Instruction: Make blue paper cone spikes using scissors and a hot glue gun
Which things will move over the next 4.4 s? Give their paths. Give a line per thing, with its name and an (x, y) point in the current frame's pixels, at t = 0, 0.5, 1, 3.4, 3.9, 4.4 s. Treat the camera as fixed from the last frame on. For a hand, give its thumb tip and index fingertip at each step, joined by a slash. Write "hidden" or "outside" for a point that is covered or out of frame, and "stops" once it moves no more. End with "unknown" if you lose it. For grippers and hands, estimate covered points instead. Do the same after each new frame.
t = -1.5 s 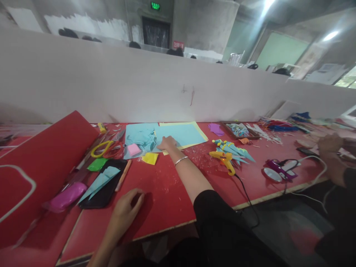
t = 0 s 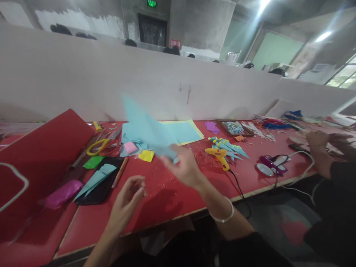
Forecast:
light blue paper sheet: (149, 131) (154, 172) (153, 187) hidden (153, 196) (159, 205)
light blue paper sheet: hidden hidden (165, 179) (173, 132) stops
left hand: (143, 184)/(144, 180) (149, 196)/(152, 194) (154, 200)/(157, 195) unknown
right hand: (161, 154)/(162, 157) (145, 223)/(152, 202) (136, 236)/(157, 202) (190, 124)/(192, 121) (174, 220)/(163, 211) (193, 205)/(184, 208)

